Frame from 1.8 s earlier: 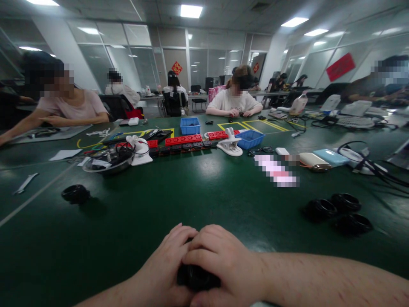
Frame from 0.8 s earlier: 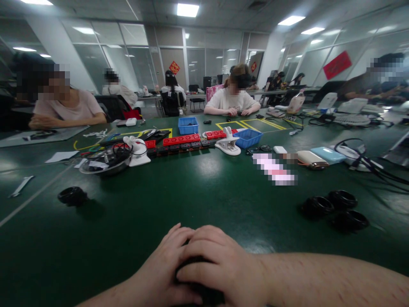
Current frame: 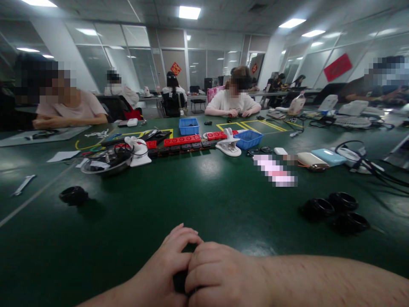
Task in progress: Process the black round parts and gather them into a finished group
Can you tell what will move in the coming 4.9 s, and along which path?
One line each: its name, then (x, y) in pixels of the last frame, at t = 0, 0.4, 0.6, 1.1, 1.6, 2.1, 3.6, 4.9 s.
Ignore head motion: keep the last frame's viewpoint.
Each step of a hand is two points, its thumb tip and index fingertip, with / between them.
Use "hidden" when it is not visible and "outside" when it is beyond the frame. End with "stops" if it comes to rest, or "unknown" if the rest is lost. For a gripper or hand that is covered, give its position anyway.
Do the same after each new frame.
black round part: (189, 276) (196, 275) (196, 275) (188, 284) (200, 280) (188, 287) (195, 284) (197, 280)
left hand: (197, 305)/(203, 276) (199, 293)/(207, 250) (193, 287)/(204, 261) (195, 300)/(218, 260) (207, 299)/(208, 250) outside/(214, 244) outside/(210, 244) (201, 293)/(202, 259)
right hand: outside outside/(182, 264) outside/(188, 271) outside outside/(187, 267) outside outside/(179, 268) outside/(179, 268)

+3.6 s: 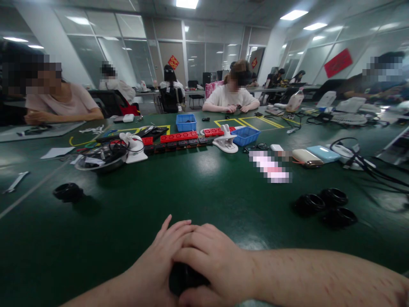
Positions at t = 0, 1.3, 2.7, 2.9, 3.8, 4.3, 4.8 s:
black round part: (188, 276) (190, 273) (186, 270) (184, 274) (189, 273) (183, 268) (186, 264)
left hand: outside/(204, 238) (194, 285)/(196, 253) (178, 276)/(197, 255) (179, 281)/(202, 248) (186, 280)/(195, 253) (184, 277)/(198, 237) (180, 269)/(195, 247)
right hand: outside/(172, 262) (178, 305)/(172, 262) (185, 287)/(170, 276) (185, 295)/(168, 282) (184, 291)/(172, 273) (185, 277)/(170, 265) (187, 279)/(171, 264)

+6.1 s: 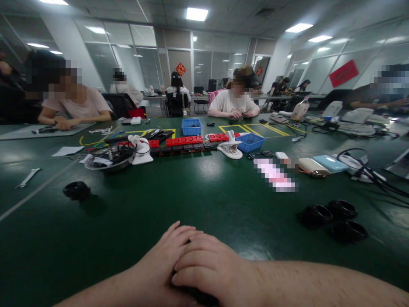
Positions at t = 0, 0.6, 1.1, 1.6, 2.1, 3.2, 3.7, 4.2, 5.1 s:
black round part: (193, 289) (191, 281) (193, 287) (192, 281) (193, 285) (193, 281) (185, 283) (193, 279) (193, 282)
left hand: (189, 301)/(209, 244) (180, 286)/(204, 259) (193, 303)/(206, 240) (189, 288)/(205, 256) (192, 299)/(207, 245) (194, 291)/(195, 242) (186, 293)/(206, 249) (193, 287)/(193, 245) (192, 295)/(202, 246)
right hand: outside/(172, 285) (191, 293)/(173, 280) outside/(170, 280) (187, 297)/(174, 279) (183, 306)/(174, 278) outside/(173, 261) (188, 303)/(170, 290) outside/(173, 261) outside/(173, 267)

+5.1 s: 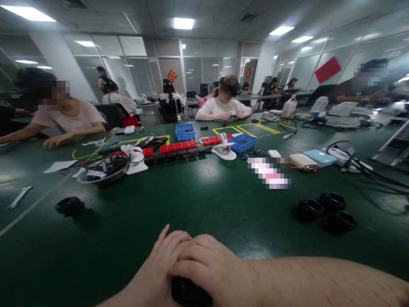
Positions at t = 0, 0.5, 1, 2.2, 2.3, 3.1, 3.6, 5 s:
black round part: (191, 289) (189, 295) (186, 299) (190, 287) (190, 282) (187, 298) (189, 281) (183, 265)
left hand: (192, 303)/(199, 251) (191, 303)/(203, 251) outside/(201, 246) outside/(201, 243) (193, 298)/(200, 248) (190, 303)/(205, 243) (194, 288)/(195, 255) (179, 273)/(193, 248)
right hand: outside/(168, 276) outside/(167, 292) outside/(164, 296) outside/(170, 269) outside/(170, 268) outside/(169, 301) (180, 303)/(169, 279) (187, 282)/(169, 265)

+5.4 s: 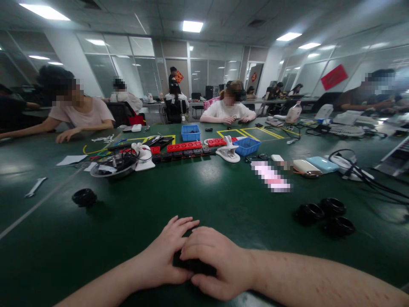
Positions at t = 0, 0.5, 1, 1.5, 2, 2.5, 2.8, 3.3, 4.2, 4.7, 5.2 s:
black round part: (194, 262) (195, 256) (192, 269) (197, 262) (195, 272) (199, 269) (198, 263) (199, 279) (191, 277) (198, 277) (195, 276)
left hand: (188, 276)/(207, 238) (192, 265)/(197, 244) (194, 286)/(209, 249) (199, 281)/(200, 242) (190, 291)/(205, 264) (197, 296)/(203, 237) (195, 282)/(201, 250) (195, 305)/(214, 251) (192, 303)/(213, 249) (199, 303)/(205, 241) (192, 295)/(209, 267)
right hand: (197, 285)/(181, 264) (193, 269)/(182, 246) (200, 277)/(188, 281) (185, 293)/(182, 246) (197, 288)/(185, 280) (191, 297)/(182, 248) (195, 284)/(182, 249) (198, 303)/(183, 281) (193, 303)/(176, 276) outside/(178, 258) (198, 296)/(181, 278)

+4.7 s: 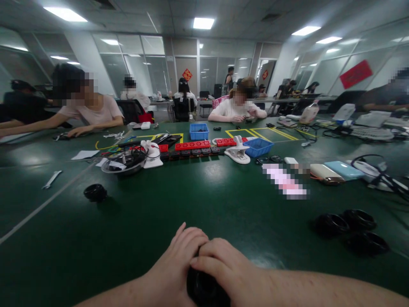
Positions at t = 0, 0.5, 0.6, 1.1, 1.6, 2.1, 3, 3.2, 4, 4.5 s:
black round part: (207, 287) (204, 286) (203, 289) (207, 280) (207, 284) (206, 280) (209, 271) (213, 264) (212, 247) (216, 244)
left hand: outside/(214, 247) (199, 306)/(218, 276) (200, 306)/(222, 265) (204, 292)/(206, 252) (202, 306)/(213, 280) (198, 306)/(212, 245) (200, 277)/(214, 244) (208, 294)/(205, 243) (208, 257)/(210, 246) (222, 269)/(209, 238)
right hand: outside/(187, 266) outside/(190, 289) outside/(190, 292) outside/(189, 262) outside/(190, 290) outside/(192, 261) outside/(196, 258) (195, 301)/(205, 249) (221, 263)/(200, 244) (207, 266)/(212, 233)

